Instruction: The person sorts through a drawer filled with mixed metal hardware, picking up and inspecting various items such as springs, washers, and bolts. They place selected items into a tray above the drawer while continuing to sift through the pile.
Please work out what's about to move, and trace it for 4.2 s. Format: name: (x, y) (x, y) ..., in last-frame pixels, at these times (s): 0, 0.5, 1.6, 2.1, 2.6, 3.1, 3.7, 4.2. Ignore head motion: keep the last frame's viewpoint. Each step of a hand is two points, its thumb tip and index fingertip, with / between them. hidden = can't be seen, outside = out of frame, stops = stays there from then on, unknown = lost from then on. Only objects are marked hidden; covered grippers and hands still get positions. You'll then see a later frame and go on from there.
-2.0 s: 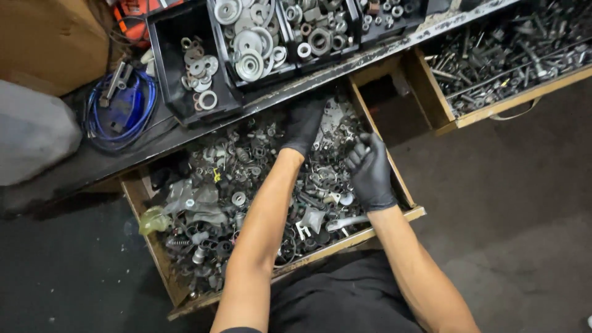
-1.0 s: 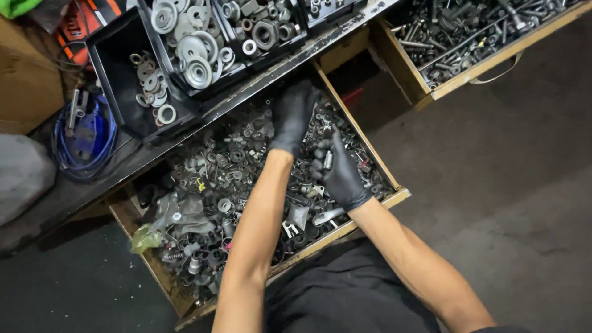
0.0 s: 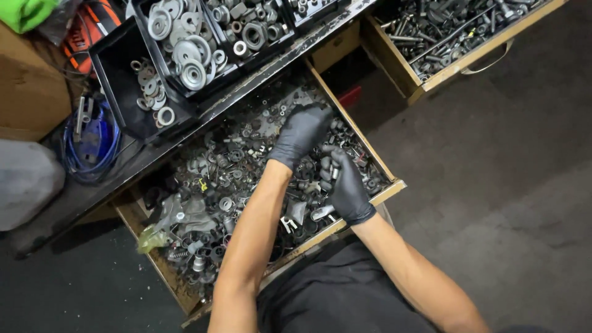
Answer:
handful of small metal parts: (334, 171) (323, 168) (353, 182) (359, 185) (376, 178) (357, 170) (361, 174) (325, 185)
left hand: (331, 124)/(329, 119) (319, 174)/(322, 160) (318, 135)/(314, 128) (326, 155)/(322, 143) (314, 144)/(313, 138) (333, 174)/(332, 161) (314, 180)/(311, 178) (270, 182)/(274, 166)
right hand: (333, 152)/(324, 148) (333, 136)/(314, 141) (363, 156)/(345, 163) (368, 152)/(358, 176) (394, 152)/(370, 160) (361, 137)/(348, 153) (368, 144)/(352, 152) (328, 151)/(321, 168)

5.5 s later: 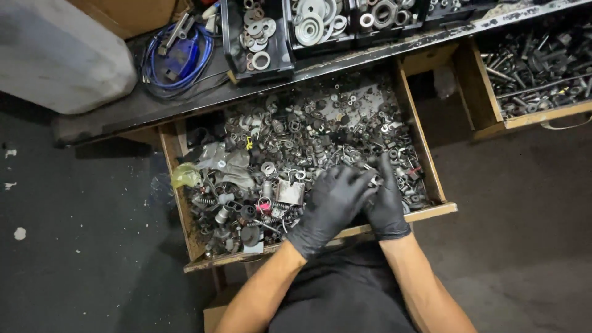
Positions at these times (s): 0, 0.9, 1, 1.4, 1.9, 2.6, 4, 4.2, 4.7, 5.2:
handful of small metal parts: (374, 183) (361, 191) (360, 189) (371, 169) (377, 173) (356, 185) (360, 201) (361, 199) (361, 197) (350, 207)
thick silver coil spring: hidden hidden hidden hidden hidden (284, 151) (343, 182) (344, 182) (343, 181) (331, 165)
left hand: (372, 189)/(371, 177) (359, 179)/(354, 171) (361, 183)/(360, 173) (293, 136)/(294, 128) (279, 123)/(271, 122) (272, 151)/(281, 142) (327, 192)/(328, 187) (331, 193)/(331, 189) (339, 192)/(335, 169) (322, 170)/(329, 160)
right hand: (392, 158)/(373, 162) (379, 151)/(352, 154) (377, 152)/(350, 159) (383, 142)/(363, 155) (388, 147)/(370, 159) (363, 157)/(338, 165) (361, 174)/(342, 167) (363, 175)/(346, 170) (364, 170)/(347, 167) (349, 177)/(337, 179)

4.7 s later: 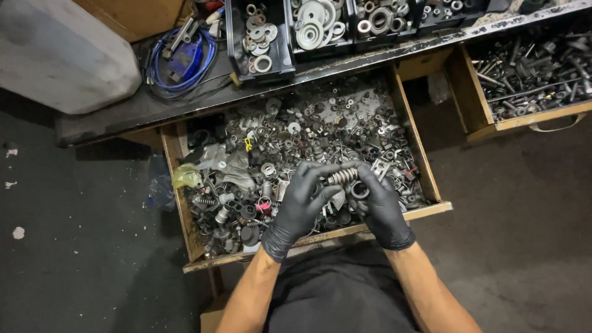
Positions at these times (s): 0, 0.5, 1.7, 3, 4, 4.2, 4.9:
handful of small metal parts: (360, 192) (349, 203) (454, 110) hidden hidden hidden hidden
thick silver coil spring: (342, 177) (331, 161) (365, 133) (379, 162) (395, 172) (393, 168) hidden
left hand: (339, 188)/(335, 166) (322, 166)/(329, 157) (340, 128)/(364, 128) (379, 167)/(378, 158) (372, 182)/(368, 153) (361, 185)/(358, 157) (360, 182)/(363, 167)
right hand: (362, 166)/(346, 164) (348, 173)/(336, 176) (457, 80)/(452, 88) (374, 177)/(370, 144) (388, 184)/(392, 165) (388, 178)/(389, 158) outside

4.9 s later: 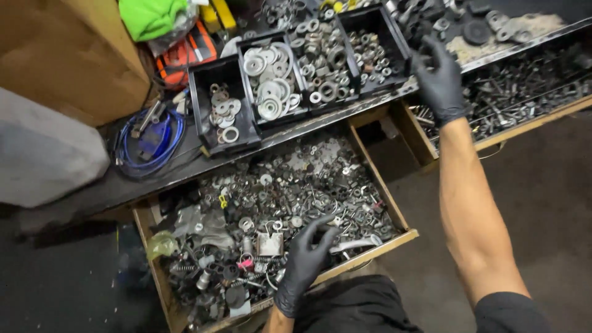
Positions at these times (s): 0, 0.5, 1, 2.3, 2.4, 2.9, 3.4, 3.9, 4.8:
handful of dark bushings and fittings: hidden hidden hidden hidden hidden hidden hidden (356, 216) (337, 217)
left hand: (335, 232)/(336, 216) (333, 237)/(320, 213) (320, 230)/(307, 219) (235, 206)/(226, 206) (230, 205)/(216, 203) (285, 226)/(283, 216) (297, 235)/(295, 225) (291, 220)/(288, 214) (280, 239)/(283, 233)
right hand: (417, 61)/(422, 42) (316, 169)/(314, 158) (314, 181)/(316, 181) (302, 234)/(298, 227) (314, 216)/(310, 211) (326, 206)/(321, 199) (328, 206)/(327, 197) (351, 209)/(348, 195) (344, 198)/(336, 209)

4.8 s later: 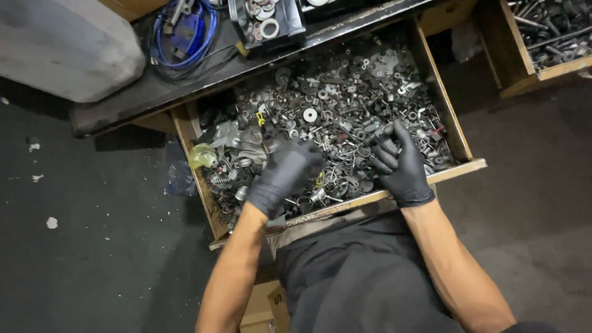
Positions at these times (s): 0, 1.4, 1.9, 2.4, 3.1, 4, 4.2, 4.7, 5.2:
large thin metal ring: hidden hidden (372, 123) (370, 134) (338, 140) (400, 130) (402, 133) (387, 120) (406, 98)
long thin coil spring: hidden (340, 142) hidden hidden hidden (398, 137) (399, 141) (406, 121) (413, 100)
handful of dark bushings and fittings: (385, 141) (356, 164) (376, 150) (372, 160) (343, 169) (391, 161) (394, 164) (395, 142) (397, 121)
left hand: (317, 160)/(321, 154) (327, 156)/(325, 145) (321, 196)/(315, 166) (321, 182)/(320, 176) (335, 195)/(333, 161) (337, 192)/(335, 184) (338, 189)/(334, 181) (384, 160)/(387, 127) (354, 175)/(360, 159)
right hand: (396, 119)/(385, 131) (342, 152)/(333, 145) (388, 111)/(375, 127) (381, 125)/(362, 137) (360, 130)/(337, 138) (418, 125)/(388, 123) (417, 128)/(388, 126) (407, 112)/(377, 114) (431, 88)/(400, 99)

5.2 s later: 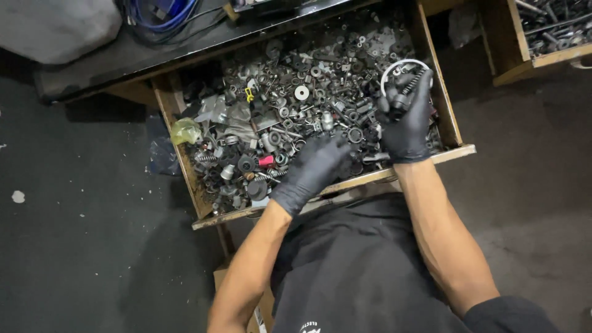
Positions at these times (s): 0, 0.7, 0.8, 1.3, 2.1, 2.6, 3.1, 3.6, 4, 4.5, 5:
large thin metal ring: (406, 80) (408, 91) (408, 92) (410, 99) (437, 105) (437, 100) (437, 101) (438, 100) (443, 99) (454, 100) (480, 91)
long thin coil spring: (413, 82) (373, 126) (379, 122) (416, 98) (438, 108) (439, 104) (440, 102) (441, 101) (445, 102) (459, 103) (485, 93)
handful of dark bushings and fittings: (396, 104) (362, 147) (368, 143) (402, 121) (429, 129) (427, 125) (425, 127) (427, 125) (431, 124) (438, 125) (460, 118)
left hand: (347, 158)/(355, 142) (368, 131)/(354, 122) (375, 134)/(364, 126) (342, 121)/(345, 110) (347, 105)/(351, 101) (345, 100)/(351, 101) (351, 112)/(356, 108) (359, 103)/(357, 86) (370, 100)/(372, 90) (387, 113)/(389, 114) (383, 100)/(383, 95)
right hand: (433, 70)/(400, 81) (398, 105)/(367, 105) (388, 104)/(356, 109) (427, 84)/(404, 95) (457, 95)/(432, 105) (456, 92)/(429, 101) (455, 92)/(427, 99) (456, 91)/(428, 98) (462, 91)/(432, 99) (475, 97)/(443, 101) (503, 86)/(465, 92)

